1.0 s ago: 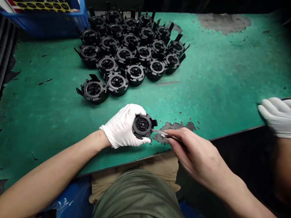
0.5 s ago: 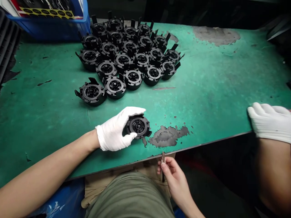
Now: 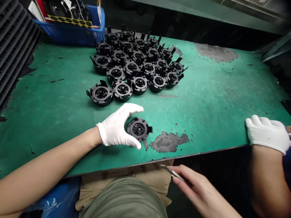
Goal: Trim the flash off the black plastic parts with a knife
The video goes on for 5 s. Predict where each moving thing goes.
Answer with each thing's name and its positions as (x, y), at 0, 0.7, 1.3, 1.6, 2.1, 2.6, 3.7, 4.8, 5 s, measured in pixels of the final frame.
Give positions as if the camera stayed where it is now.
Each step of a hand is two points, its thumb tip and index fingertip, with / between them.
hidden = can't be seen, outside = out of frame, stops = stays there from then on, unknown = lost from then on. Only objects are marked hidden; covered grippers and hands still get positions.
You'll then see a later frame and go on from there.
slim metal trimming knife: (176, 176) (154, 136) (152, 135) (152, 135) (152, 135) (155, 139) (154, 133) (151, 136) (151, 135)
left hand: (142, 145)/(142, 110) (139, 150)/(145, 121) (140, 150)/(144, 126) (140, 149)/(144, 125) (139, 149)/(144, 123) (140, 150)/(143, 125) (141, 148)/(144, 124) unknown
right hand: (172, 177)/(166, 168) (164, 139)/(155, 131) (167, 139)/(155, 132) (168, 140)/(155, 133) (164, 139)/(156, 136) (159, 142)/(155, 136) (162, 134)/(156, 131) (167, 146)/(155, 134) (166, 142)/(154, 134)

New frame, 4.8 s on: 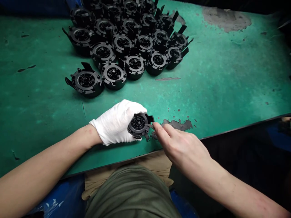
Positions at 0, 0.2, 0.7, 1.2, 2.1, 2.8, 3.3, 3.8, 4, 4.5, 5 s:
slim metal trimming knife: (152, 127) (152, 125) (154, 124) (152, 125) (153, 126) (152, 126) (150, 129) (167, 129) (162, 130) (156, 127) (155, 125)
right hand: (171, 135)/(156, 125) (170, 132)/(156, 124) (164, 126)/(158, 124) (167, 131)/(154, 123) (159, 132)/(154, 121) (171, 134)/(155, 122) (172, 139)/(153, 127) (168, 135)/(162, 126) (167, 135)/(161, 124) (165, 131)/(156, 124) (167, 128)/(157, 123)

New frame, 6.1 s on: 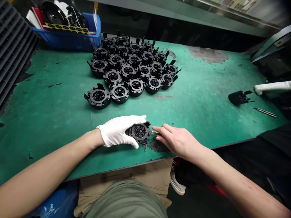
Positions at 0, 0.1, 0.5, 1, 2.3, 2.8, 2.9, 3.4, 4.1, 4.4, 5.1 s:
slim metal trimming knife: (156, 133) (157, 133) (156, 131) (155, 132) (154, 130) (158, 130) (163, 125) (157, 134) (155, 133) (157, 130) (153, 144)
left hand: (138, 149)/(146, 121) (138, 150)/(146, 120) (139, 150)/(147, 120) (139, 150)/(146, 121) (139, 146)/(147, 121) (140, 146)/(147, 125) (141, 149)/(145, 127) (141, 152)/(147, 123) stops
right hand: (158, 136)/(154, 128) (158, 135)/(154, 127) (159, 133)/(154, 126) (161, 135)/(157, 130) (163, 128)/(153, 125) (162, 129)/(159, 128) (164, 128)/(159, 125) (161, 136)/(155, 129) (163, 131)/(154, 129) (161, 129)/(156, 129) (158, 149)/(154, 138)

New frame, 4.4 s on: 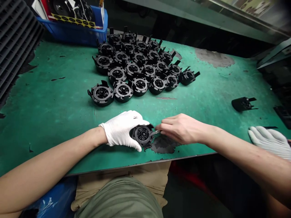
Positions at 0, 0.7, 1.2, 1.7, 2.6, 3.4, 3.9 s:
slim metal trimming knife: (159, 131) (155, 145) (155, 145) (155, 144) (158, 148) (156, 141) (158, 140)
left hand: (142, 152)/(149, 124) (139, 154)/(151, 124) (140, 153)/(151, 125) (142, 151)/(151, 124) (148, 156)/(148, 122) (146, 153)/(149, 125) (144, 152)/(150, 124)
right hand: (164, 131)/(159, 130) (159, 150)/(155, 139) (161, 150)/(157, 140) (160, 147)/(154, 141) (159, 153)/(157, 138) (164, 146)/(158, 137) (166, 144)/(159, 134)

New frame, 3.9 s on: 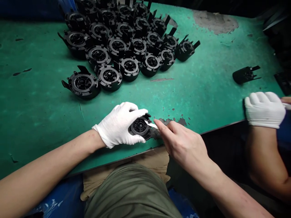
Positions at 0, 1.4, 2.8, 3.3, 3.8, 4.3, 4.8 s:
slim metal trimming knife: (156, 127) (166, 118) (158, 137) (157, 136) (158, 140) (159, 129) (156, 130)
left hand: (143, 142)/(146, 112) (140, 139)/(147, 111) (146, 146)/(147, 123) (147, 146)/(148, 121) (144, 145)/(150, 117) (140, 142)/(151, 112) (142, 140)/(151, 113)
right hand: (165, 130)/(157, 121) (173, 122)/(164, 115) (166, 140)/(160, 133) (165, 140)/(159, 132) (163, 146)/(159, 132) (164, 133)/(157, 125) (169, 130)/(158, 125)

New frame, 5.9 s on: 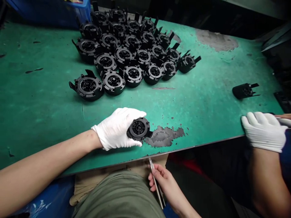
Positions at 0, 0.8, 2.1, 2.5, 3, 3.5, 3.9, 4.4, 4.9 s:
slim metal trimming knife: (156, 182) (151, 146) (157, 135) (156, 135) (157, 137) (168, 162) (170, 146) (162, 143) (157, 142)
left hand: (139, 143)/(144, 115) (140, 147)/(142, 116) (137, 143)/(147, 118) (137, 143)/(147, 118) (137, 141)/(148, 120) (138, 140)/(136, 131) (137, 134)/(138, 127) (142, 148)/(147, 125) (145, 146)/(147, 129)
right hand: (151, 164)/(149, 168) (153, 155)/(150, 137) (164, 138)/(155, 129) (166, 138)/(156, 131) (166, 137)/(157, 134) (167, 162)/(166, 167) (171, 155)/(164, 150) (164, 149)/(159, 134) (164, 149)/(158, 136)

